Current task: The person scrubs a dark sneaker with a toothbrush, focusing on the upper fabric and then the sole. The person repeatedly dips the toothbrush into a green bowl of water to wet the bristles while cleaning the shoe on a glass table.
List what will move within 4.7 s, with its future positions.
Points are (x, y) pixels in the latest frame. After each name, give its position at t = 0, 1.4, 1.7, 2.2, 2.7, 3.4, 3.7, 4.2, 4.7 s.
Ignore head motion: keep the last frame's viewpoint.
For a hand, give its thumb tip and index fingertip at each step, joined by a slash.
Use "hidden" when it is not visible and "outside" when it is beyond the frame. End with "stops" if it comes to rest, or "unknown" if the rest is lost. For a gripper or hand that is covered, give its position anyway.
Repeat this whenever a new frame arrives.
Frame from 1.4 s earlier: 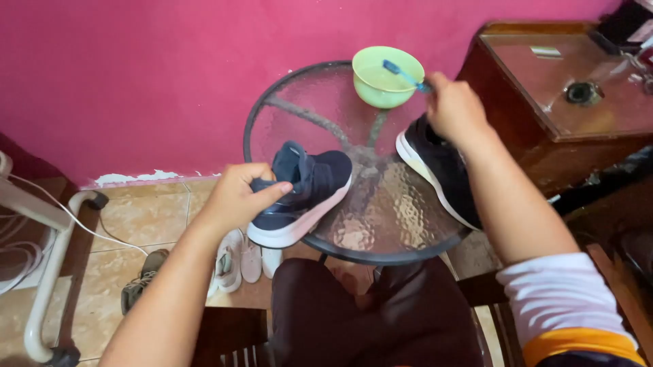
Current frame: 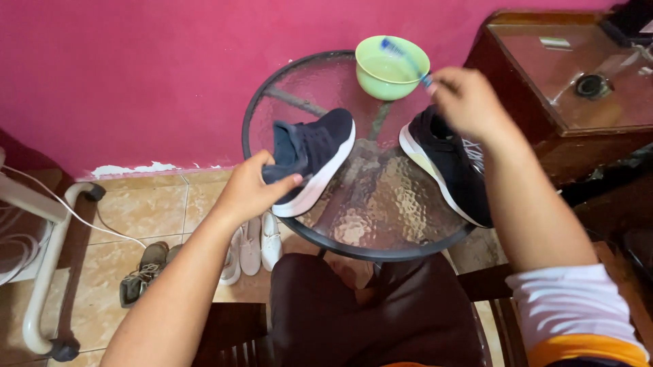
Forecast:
blue toothbrush: (409, 63) (334, 188) (307, 210) (367, 149) (362, 164) (369, 150) (374, 144) (355, 165) (317, 194)
left hand: (298, 180)/(271, 179) (295, 168)/(277, 175) (302, 173)/(282, 175) (296, 179)/(280, 176) (288, 188)/(277, 179) (283, 184)/(274, 177) (286, 185)/(270, 182) (284, 181)/(272, 182) (284, 177)/(276, 178)
right hand: (430, 87)/(425, 91) (358, 199)/(351, 189) (339, 212)/(331, 204) (386, 164)/(382, 152) (379, 175)/(373, 165) (385, 165)/(382, 154) (389, 161)/(386, 150) (370, 181)/(368, 171) (341, 206)/(341, 210)

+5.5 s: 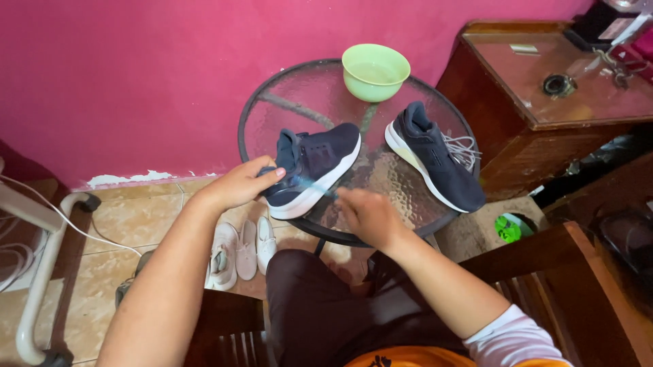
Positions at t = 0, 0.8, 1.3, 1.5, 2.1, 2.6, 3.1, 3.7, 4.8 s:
navy sneaker with white sole: (311, 166) (305, 159) (302, 156) (304, 157) (301, 157) (304, 158) (302, 159) (300, 156) (308, 152)
blue toothbrush: (321, 191) (370, 134) (346, 133) (362, 126) (362, 129) (367, 128) (353, 148) (334, 162) (301, 211)
left hand: (283, 171)/(275, 176) (276, 175)/(265, 170) (271, 171)/(263, 165) (275, 172)/(266, 167) (273, 170)/(264, 167) (277, 176)/(267, 169) (276, 174)/(266, 170) (273, 168)/(267, 173) (305, 174)/(285, 183)
right hand: (339, 202)/(337, 192) (385, 147)/(381, 142) (359, 149)/(353, 141) (373, 143)/(369, 137) (374, 146)/(371, 139) (379, 145)/(376, 140) (367, 159)/(363, 149) (351, 171)/(347, 164) (321, 220)/(322, 212)

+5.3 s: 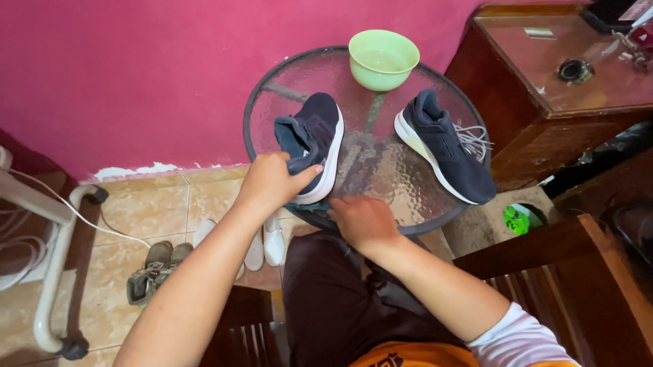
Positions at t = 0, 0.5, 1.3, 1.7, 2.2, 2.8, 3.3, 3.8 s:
navy sneaker with white sole: (310, 146) (329, 151) (319, 149) (318, 152) (323, 153) (324, 153) (326, 156) (326, 167)
blue toothbrush: (313, 207) (322, 203) (339, 168) (344, 169) (374, 152) (365, 158) (375, 154) (351, 151)
left hand: (318, 170)/(291, 179) (320, 181)/(296, 178) (293, 172)/(284, 170) (287, 171)/(279, 163) (279, 161)/(273, 125) (281, 147)/(253, 105) (312, 163)/(296, 130) (300, 159)/(302, 157)
right hand: (332, 213)/(337, 210) (344, 201)/(347, 197) (356, 184)/(351, 174) (369, 166)/(355, 159) (391, 166)/(390, 162) (386, 171)/(392, 170) (393, 166)/(393, 158) (373, 158)/(374, 153)

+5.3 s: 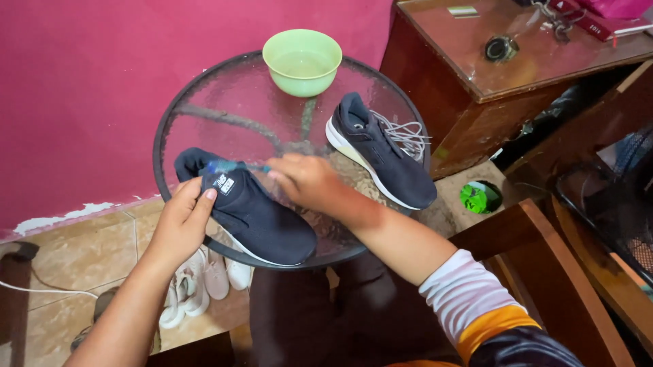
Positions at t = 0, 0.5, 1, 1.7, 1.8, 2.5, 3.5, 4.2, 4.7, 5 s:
blue toothbrush: (245, 167) (242, 179) (253, 153) (245, 163) (259, 153) (246, 168) (241, 184) (245, 184) (261, 152) (263, 150)
left hand: (212, 191)/(221, 181) (214, 195)/(220, 183) (216, 196)/(220, 181) (219, 201)/(220, 185) (221, 201)/(221, 186) (220, 203)/(219, 190) (226, 205)/(223, 184) (229, 206)/(221, 184) stops
right hand: (271, 174)/(265, 165) (270, 184)/(265, 172) (271, 166)/(267, 155) (269, 172)/(265, 161) (278, 166)/(273, 156) (272, 176)/(266, 167) (269, 186)/(258, 176) (270, 187)/(263, 176) (283, 165)/(279, 156) (284, 162)/(283, 152)

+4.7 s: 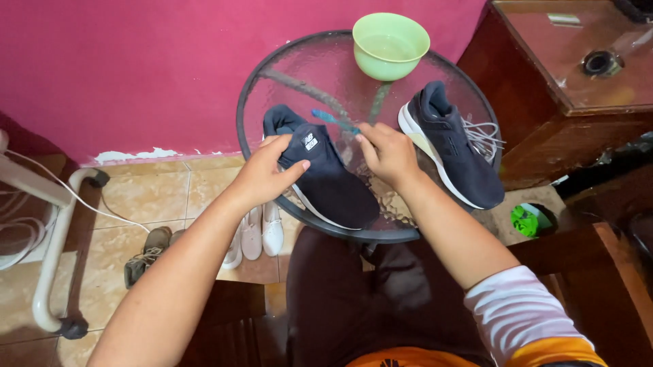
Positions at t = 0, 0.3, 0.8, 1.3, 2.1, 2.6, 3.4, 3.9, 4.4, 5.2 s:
navy sneaker with white sole: (320, 171) (322, 171) (323, 173) (323, 173) (308, 178) (290, 187) (296, 185) (298, 183) (297, 185) (283, 181)
blue toothbrush: (340, 122) (343, 120) (331, 145) (358, 152) (371, 217) (338, 169) (315, 113) (309, 104) (311, 119) (325, 107)
left hand: (307, 168)/(305, 142) (308, 166)/(306, 141) (307, 168)/(305, 142) (304, 163)/(300, 144) (280, 154)/(291, 142) (281, 147)/(283, 143) (285, 150)/(283, 145) (283, 150)/(281, 145) (278, 154)/(277, 144) (259, 148)/(259, 151)
right hand: (358, 138)/(355, 129) (360, 135)/(360, 126) (350, 152)/(345, 143) (379, 161)/(375, 153) (389, 235)/(384, 224) (363, 185)/(353, 176) (336, 125)/(330, 117) (334, 117)/(328, 108) (332, 127)/(325, 122) (347, 119)/(342, 113)

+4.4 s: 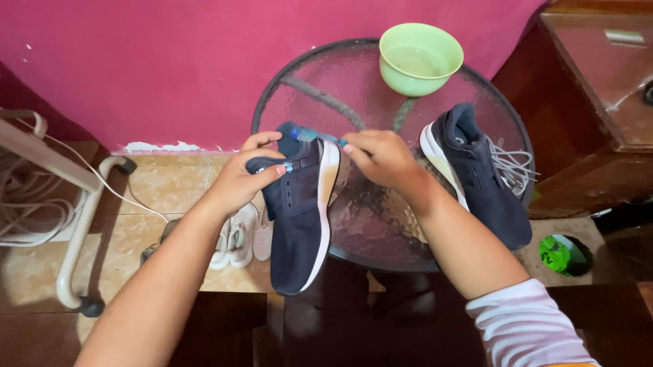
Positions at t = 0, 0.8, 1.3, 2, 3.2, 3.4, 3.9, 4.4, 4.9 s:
navy sneaker with white sole: (302, 206) (288, 200) (287, 201) (286, 200) (285, 199) (288, 196) (294, 196) stops
blue toothbrush: (323, 137) (340, 124) (329, 135) (333, 147) (333, 165) (331, 140) (336, 133) (331, 150) (338, 165)
left hand: (285, 173)/(285, 162) (266, 165)/(266, 168) (267, 164)/(266, 166) (266, 165)/(265, 167) (267, 164)/(267, 167) (265, 162)/(264, 164) (271, 162)/(269, 165) (274, 161)/(269, 165) (271, 156)/(269, 161)
right hand: (345, 147)/(338, 140) (362, 139)/(358, 131) (355, 148)/(345, 142) (354, 159)/(346, 151) (358, 174)/(347, 167) (354, 151)/(346, 145) (358, 146)/(352, 140) (353, 160)/(347, 154) (363, 172)/(352, 165)

